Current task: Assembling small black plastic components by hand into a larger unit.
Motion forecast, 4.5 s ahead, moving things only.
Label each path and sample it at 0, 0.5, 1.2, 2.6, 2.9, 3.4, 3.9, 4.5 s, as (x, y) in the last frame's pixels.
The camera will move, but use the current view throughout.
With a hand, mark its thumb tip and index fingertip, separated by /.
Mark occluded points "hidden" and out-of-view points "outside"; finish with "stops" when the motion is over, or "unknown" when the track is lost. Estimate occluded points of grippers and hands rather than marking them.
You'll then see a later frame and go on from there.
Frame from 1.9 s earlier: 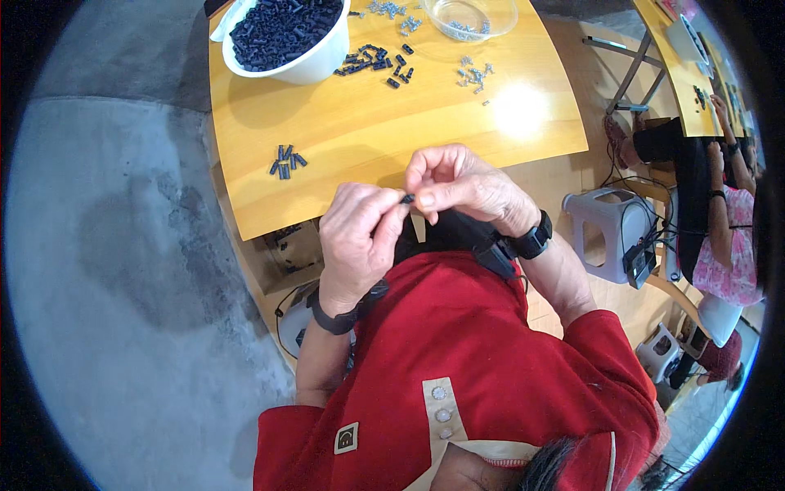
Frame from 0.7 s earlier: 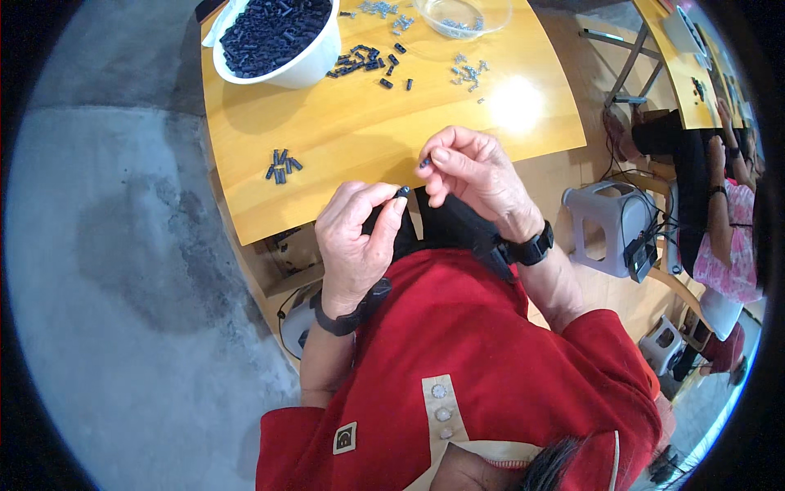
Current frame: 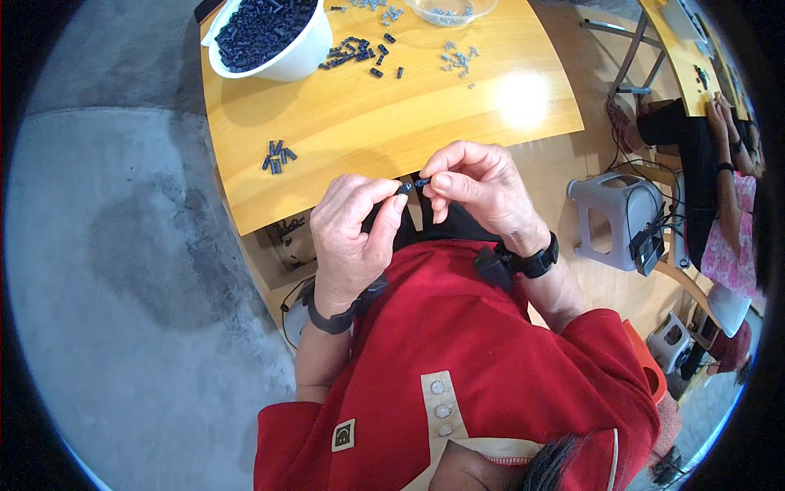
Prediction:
black plastic housing: (405, 188) (408, 193) (409, 194) hidden hidden (292, 176) (284, 171) (284, 171)
left hand: (398, 196)/(392, 191) (400, 198)/(397, 193) (397, 203)/(399, 191) (401, 212)/(404, 196) (400, 211)/(398, 196) (303, 181)/(293, 182) (301, 178)/(286, 179) (360, 170)/(352, 163)
right hand: (437, 178)/(425, 172) (429, 186)/(424, 185) (430, 178)/(423, 182) (405, 202)/(401, 205) (397, 198)/(400, 200) (384, 158)/(395, 161) (401, 92)/(384, 73) (400, 126)/(392, 117)

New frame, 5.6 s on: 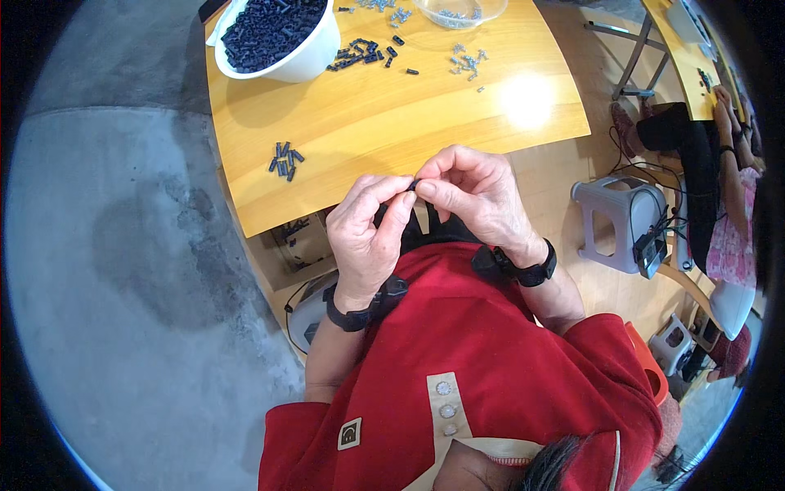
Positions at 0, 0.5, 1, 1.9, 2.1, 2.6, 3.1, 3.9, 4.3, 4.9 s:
black plastic housing: (412, 185) (408, 186) (421, 174) (407, 164) (417, 174) (419, 188) (420, 195) (376, 175) (376, 168) (407, 181)
black plastic insert: (412, 71) (412, 71) (412, 71) (412, 71) (412, 71) (412, 71) (412, 71) (412, 71) (419, 100) (432, 159)
small silver metal piece: hidden hidden hidden (469, 116) (463, 147) (427, 184) (426, 191) hidden hidden hidden
left hand: (410, 197)/(409, 179) (408, 193)/(404, 179) (414, 181)/(410, 172) (396, 177)/(396, 169) (404, 183)/(404, 175) (406, 195)/(404, 186) (411, 200)/(408, 190) (376, 183)/(372, 178) (377, 179)/(373, 173) (401, 190)/(399, 183)
right hand: (425, 182)/(420, 182) (418, 175)/(415, 184) (421, 161)/(421, 174) (477, 118)/(473, 113) (474, 148)/(462, 140) (436, 183)/(441, 172) (436, 191)/(440, 182) (414, 181)/(404, 161) (432, 104)/(422, 96) (447, 156)/(430, 146)

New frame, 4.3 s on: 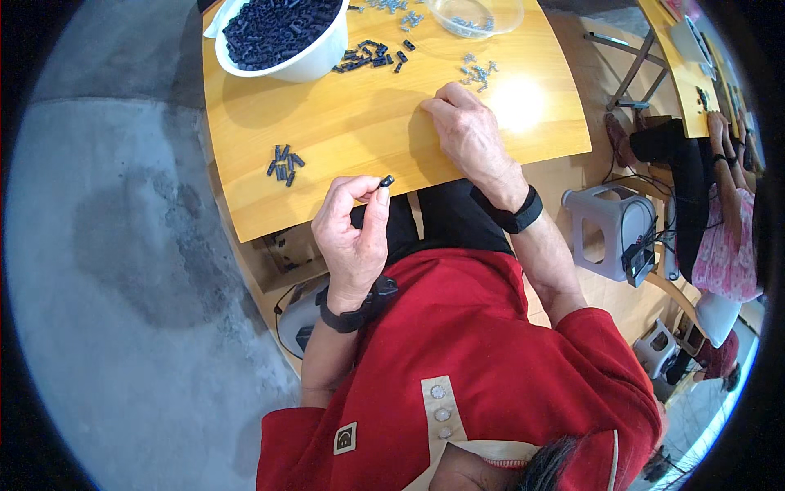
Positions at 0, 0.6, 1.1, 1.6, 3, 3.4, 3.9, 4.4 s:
black plastic housing: (385, 182) (416, 197) (429, 202) (433, 210) (447, 219) (433, 221) (357, 202) (298, 189)
black plastic insert: (435, 118) (443, 175) (457, 197) (459, 213) hidden hidden hidden hidden
left hand: (382, 191)/(378, 184) (408, 204)/(406, 197) (420, 211)/(418, 204) (424, 216)/(419, 210) (429, 227)/(441, 205) (426, 231)/(428, 211) (418, 230)/(418, 217) (307, 194)/(296, 195)
right hand: (437, 113)/(427, 105) (455, 171)/(438, 159) (466, 194)/(454, 181) (459, 212)/(455, 200) (461, 222)/(431, 224) (442, 224)/(421, 225) (423, 234)/(406, 227) (396, 174)/(400, 178)

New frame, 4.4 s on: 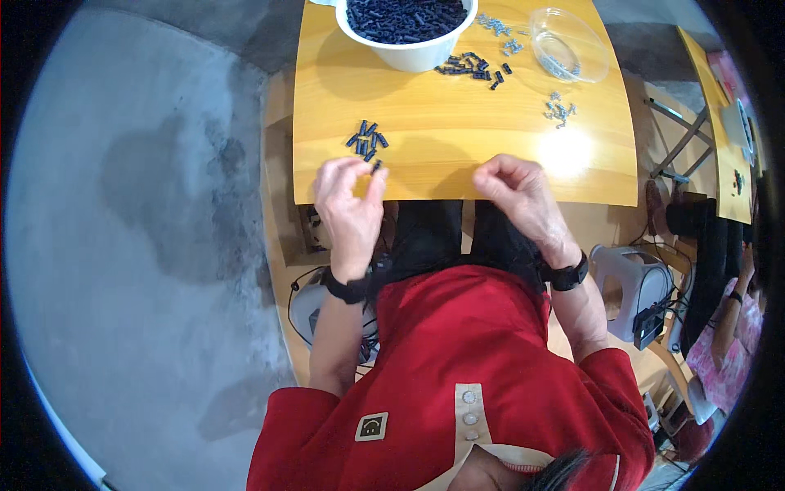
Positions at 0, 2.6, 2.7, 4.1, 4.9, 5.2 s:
pile of small black plastic parts: (471, 66) (475, 138) (477, 137) (498, 131) stops
black plastic housing: hidden hidden hidden (480, 184) (494, 201) (493, 205)
left hand: (383, 173)/(373, 171) (460, 167)/(467, 140) (460, 168)/(466, 141) (476, 189)/(480, 180) (490, 209)/(493, 190) (489, 207)/(491, 197)
right hand: (475, 178)/(476, 185) (480, 165)/(486, 123) (481, 163)/(486, 122) (513, 199)/(515, 192) (511, 193)/(497, 203) (505, 198)/(498, 207)

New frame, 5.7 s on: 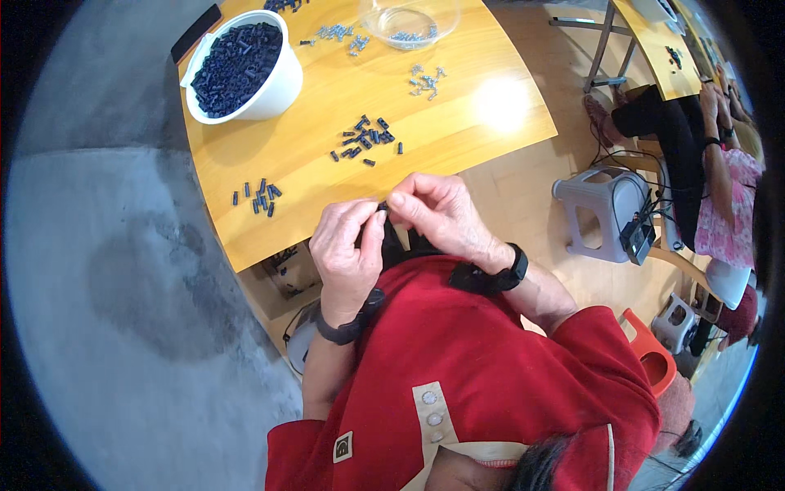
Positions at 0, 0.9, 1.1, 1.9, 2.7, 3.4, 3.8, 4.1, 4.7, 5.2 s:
black plastic housing: (383, 206) (375, 208) (376, 212) (385, 224) (397, 233) (378, 215) (369, 208) (371, 207) (385, 229) (386, 231)
small silver metal piece: hidden hidden (395, 196) (395, 218) hidden hidden hidden hidden hidden hidden
black plastic insert: (400, 147) (400, 147) (400, 147) (400, 147) (400, 147) (400, 147) (400, 147) (404, 149) (395, 225) (394, 232)
left hand: (375, 211)/(373, 204) (372, 215)/(368, 208) (371, 218)/(367, 210) (377, 230)/(373, 225) (388, 237)/(386, 230) (373, 224)/(368, 219) (366, 213)/(363, 209) (367, 212)/(361, 208) (379, 235)/(374, 230) (380, 237)/(376, 232)
right hand: (395, 193)/(396, 200) (421, 142)/(421, 141) (408, 190)/(399, 187) (403, 213)/(404, 204) (410, 227)/(403, 209) (394, 203)/(396, 208) (401, 159)/(413, 153) (409, 154)/(417, 149) (411, 211)/(409, 212) (407, 224)/(406, 222)

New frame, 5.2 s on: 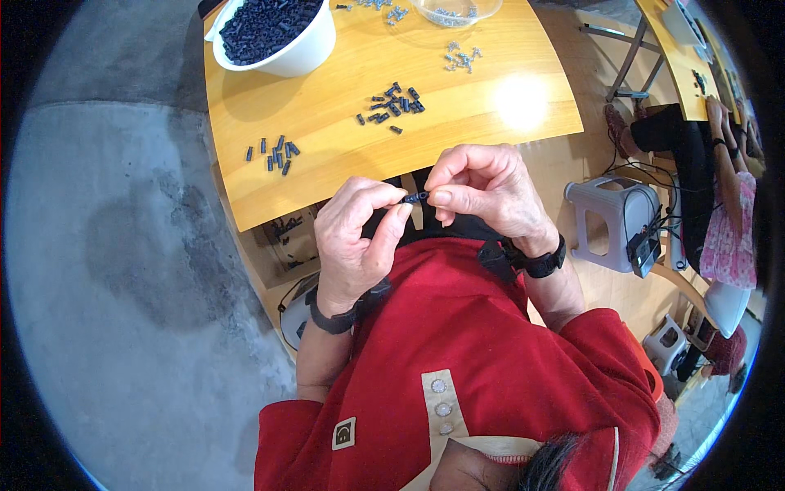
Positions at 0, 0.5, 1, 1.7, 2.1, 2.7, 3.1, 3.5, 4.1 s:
black plastic housing: (410, 198) (411, 200) (410, 199) (410, 191) (418, 193) (391, 185) (375, 180) hidden hidden
left hand: (402, 203)/(399, 197) (406, 204)/(403, 197) (406, 204)/(403, 198) (405, 197)/(404, 190) (414, 200)/(418, 178) (409, 207)/(403, 191) (369, 185)/(362, 176) (274, 151)/(265, 147) (283, 139)/(273, 137)
right hand: (434, 191)/(432, 189) (431, 198)/(434, 196) (424, 194)/(423, 192) (431, 174)/(423, 184) (434, 184)/(415, 198) (398, 200)/(398, 209) (387, 178)/(383, 193) (401, 144)/(406, 140) (398, 116)/(399, 119)

